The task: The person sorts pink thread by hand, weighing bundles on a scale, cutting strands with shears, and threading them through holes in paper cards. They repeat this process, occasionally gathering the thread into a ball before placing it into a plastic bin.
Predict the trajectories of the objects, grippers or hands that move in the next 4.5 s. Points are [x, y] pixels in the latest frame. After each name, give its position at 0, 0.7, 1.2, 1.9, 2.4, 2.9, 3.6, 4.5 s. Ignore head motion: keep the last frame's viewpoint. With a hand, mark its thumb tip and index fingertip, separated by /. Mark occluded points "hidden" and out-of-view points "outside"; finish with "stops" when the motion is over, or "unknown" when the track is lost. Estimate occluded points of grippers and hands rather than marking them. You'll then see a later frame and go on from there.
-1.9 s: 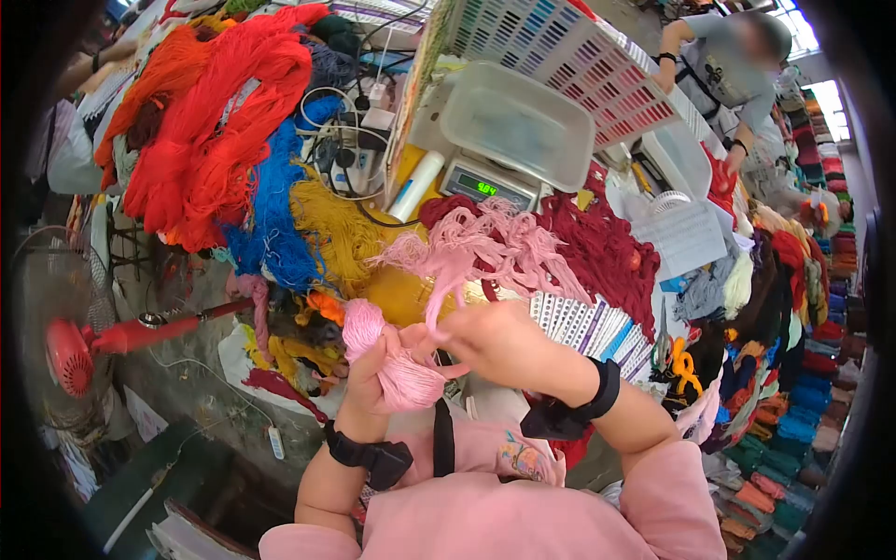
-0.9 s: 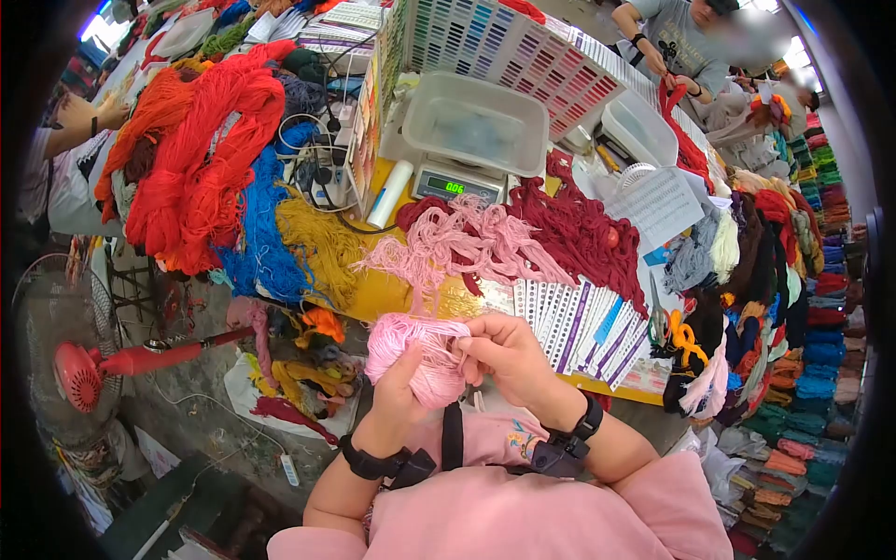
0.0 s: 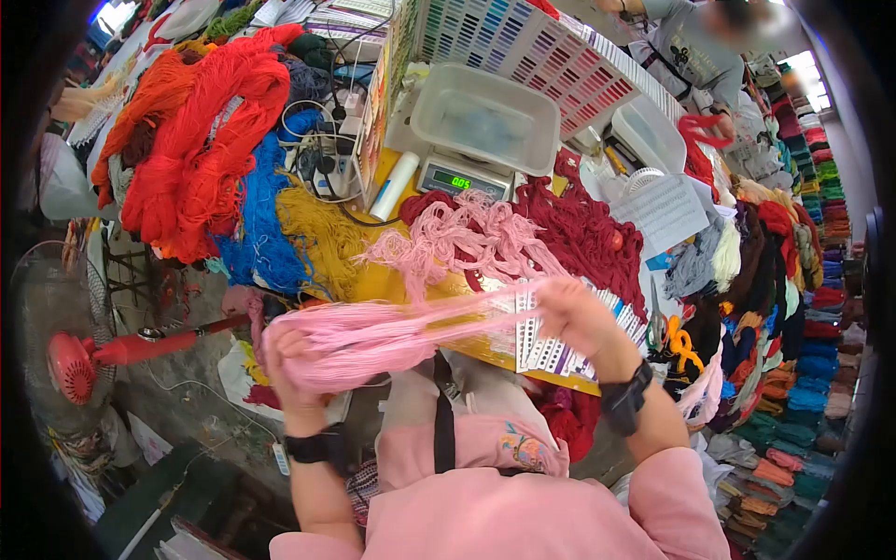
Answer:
large pink thread skein: [343, 347] [238, 401] [296, 375] [366, 295] [403, 294] [402, 305] [368, 297] [416, 317]
small pink thread bundle: [483, 311] [568, 197] [551, 100] [495, 127] [495, 127] [495, 127] [488, 139] [492, 190]
left hand: [278, 337]/[279, 345] [215, 404]/[219, 401] [245, 392]/[250, 394] [386, 288]/[401, 288] [418, 278]/[452, 269] [433, 295]/[457, 288] [394, 294]/[404, 300] [462, 304]/[473, 307]
right hand: [544, 290]/[539, 297] [629, 158]/[618, 165] [629, 43]/[626, 53] [482, 257]/[481, 247] [442, 296]/[435, 296] [458, 304]/[449, 306] [451, 237]/[449, 236] [479, 321]/[472, 316]

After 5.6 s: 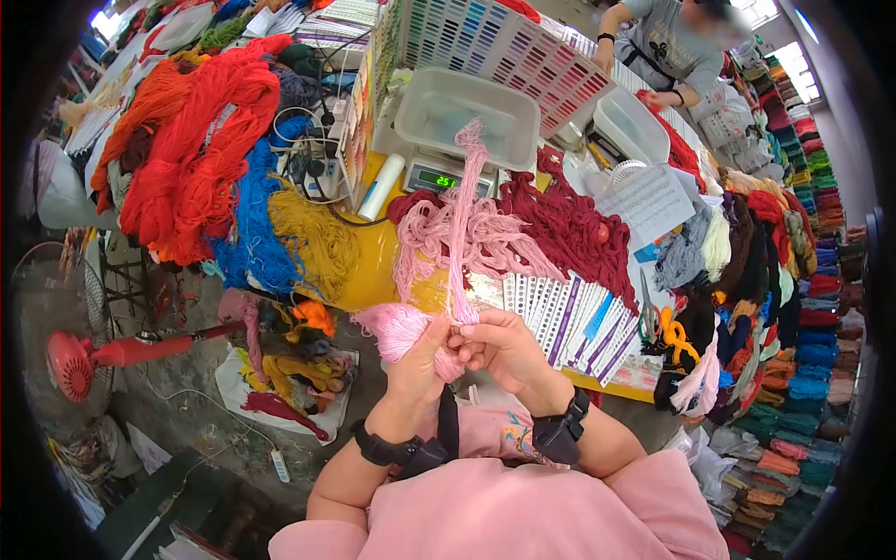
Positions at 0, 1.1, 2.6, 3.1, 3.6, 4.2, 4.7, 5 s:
large pink thread skein: [406, 336] [438, 367] [386, 337] [277, 374] [235, 434] [301, 387] [303, 352] [333, 324]
small pink thread bundle: [463, 210] [464, 300] hidden hidden hidden hidden hidden hidden
small pink thread bundle: hidden hidden [470, 326] [561, 218] [520, 128] [515, 55] [508, 63] [494, 11]
left hand: [439, 318]/[454, 325] [391, 326]/[399, 356] [335, 316]/[335, 343] [203, 431]/[204, 431] [213, 455]/[215, 454] [246, 419]/[248, 421] [272, 376]/[280, 379] [324, 319]/[335, 315]
right hand: [469, 327]/[461, 329] [511, 364]/[506, 357] [513, 299]/[506, 305] [666, 151]/[666, 155] [687, 15]/[676, 16] outside outside unknown

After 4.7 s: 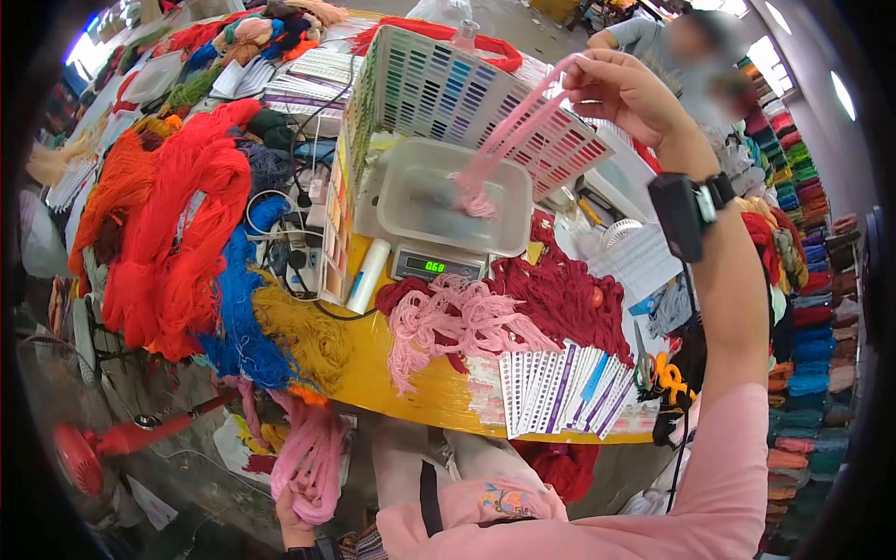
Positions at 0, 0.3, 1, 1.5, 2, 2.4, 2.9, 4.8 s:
large pink thread skein: [311, 459] [339, 444] [348, 422] [379, 419] [431, 425] [477, 378] [401, 310] [422, 434]
small pink thread bundle: [501, 147] [492, 107] [501, 179] [465, 211] stops
metal shears: [643, 364] [643, 364] [643, 364] [643, 364] [654, 356] [643, 350] [651, 390] [646, 355]
left hand: [284, 483]/[293, 486] [329, 439]/[339, 435] [352, 406]/[352, 433] [373, 397]/[382, 405] [404, 394]/[413, 393] [458, 328]/[460, 330] [421, 260]/[398, 251] [378, 408]/[387, 413]

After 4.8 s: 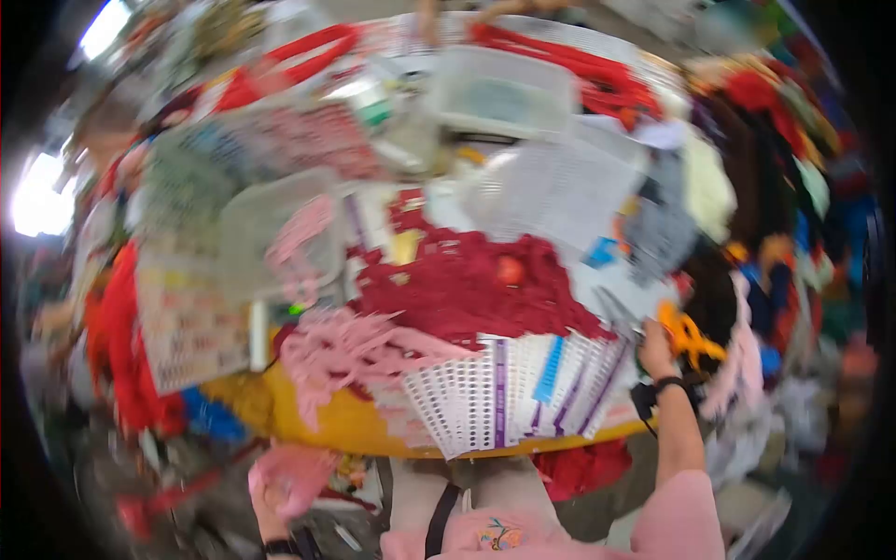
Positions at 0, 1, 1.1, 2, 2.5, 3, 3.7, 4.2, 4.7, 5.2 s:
large pink thread skein: [294, 476] [248, 506] [233, 506] [203, 529] [248, 531] [257, 528] [241, 524] [239, 525] [249, 502] [268, 516]
small pink thread bundle: [298, 245] [298, 245] [298, 244] [239, 484] hidden hidden hidden hidden hidden hidden
small pink thread bundle: hidden hidden hidden hidden hidden hidden hidden hidden [277, 479] [307, 355]
metal shears: [624, 322] [593, 366] stops
left hand: [245, 457]/[250, 461] [230, 511]/[234, 516] [218, 510]/[223, 514] [190, 510]/[196, 516] [218, 513]/[257, 497] [258, 521]/[279, 503] [241, 523]/[258, 498] [232, 515]/[248, 495] [211, 504]/[213, 507] [247, 553]/[248, 551]
right hand: [643, 339]/[643, 327] [319, 341]/[310, 325] [314, 321]/[312, 310] [240, 518]/[232, 506] [252, 527]/[252, 522] [273, 528]/[271, 529] [254, 526]/[253, 525] [246, 523]/[246, 523] [274, 472]/[278, 475] [266, 293]/[272, 300]

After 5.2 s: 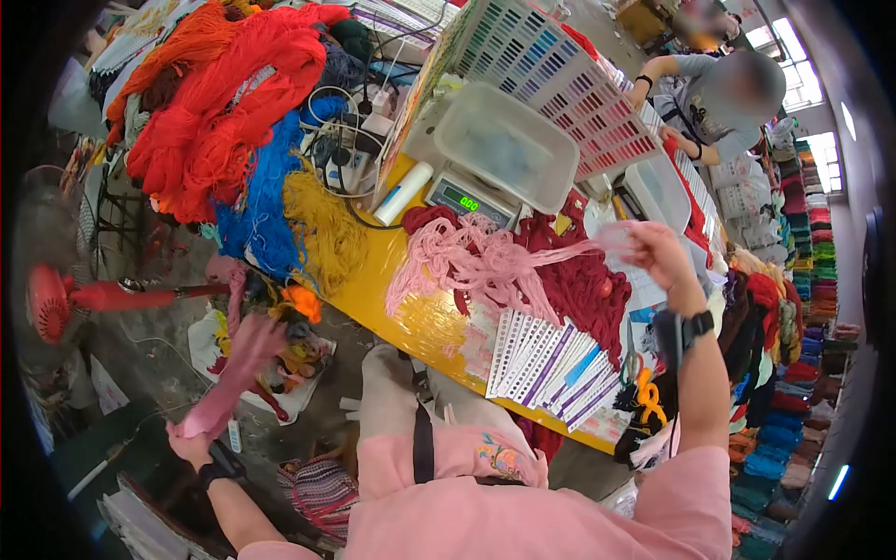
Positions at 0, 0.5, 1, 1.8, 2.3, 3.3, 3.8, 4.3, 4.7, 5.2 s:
large pink thread skein: [231, 381] [257, 392] [340, 336] [412, 328] [415, 344] [404, 324] [306, 366] [294, 401] [327, 360] [316, 349]
small pink thread bundle: [560, 255] [572, 145] [523, 153] stops
left hand: [177, 418]/[179, 415] [219, 396]/[229, 385] [328, 332]/[341, 340] [434, 318]/[464, 307] [439, 327]/[470, 323] [421, 314]/[438, 327] [275, 385]/[279, 383] [276, 388]/[279, 391] [289, 377]/[293, 383] [291, 374]/[296, 387]
right hand: [651, 222]/[643, 225] [699, 100]/[688, 102] [516, 241]/[518, 230] [458, 335]/[451, 333] [474, 342]/[463, 343] [489, 325]/[479, 327] [745, 79]/[724, 73] [595, 117]/[591, 117] [534, 219]/[545, 193] [524, 212]/[531, 190]

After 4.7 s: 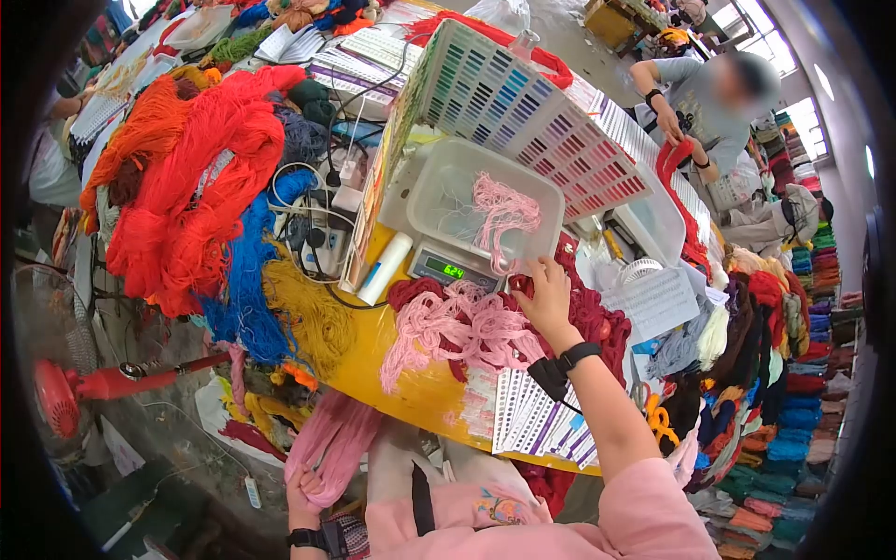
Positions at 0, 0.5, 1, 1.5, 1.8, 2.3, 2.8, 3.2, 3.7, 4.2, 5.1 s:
large pink thread skein: [330, 445] [318, 446] [315, 466] [354, 491] [386, 507] [415, 512] [412, 503] [413, 497] [382, 481] [281, 453] [305, 457]
small pink thread bundle: [504, 211] [504, 211] [495, 228] [378, 403] [387, 429] [397, 434] [397, 429] [397, 420] hidden hidden hidden
small pink thread bundle: hidden hidden hidden hidden hidden hidden hidden hidden [454, 447] [550, 321] [504, 204]
left hand: [297, 464]/[301, 470] [298, 471]/[305, 483] [287, 492]/[296, 503] [332, 476]/[337, 494] [350, 486]/[365, 500] [412, 515]/[463, 466] [432, 505]/[462, 467] [437, 487]/[459, 455] [336, 461]/[343, 479] [207, 501]/[214, 495] [252, 487]/[253, 494]
right hand: [520, 291]/[529, 264] [509, 283]/[514, 261] [462, 334]/[461, 330] [415, 441]/[412, 434] [464, 490]/[456, 480] [452, 504]/[445, 502] [447, 498]/[445, 502] [455, 491]/[448, 487] [501, 465]/[487, 468] [670, 256]/[668, 260] [516, 248]/[514, 240]

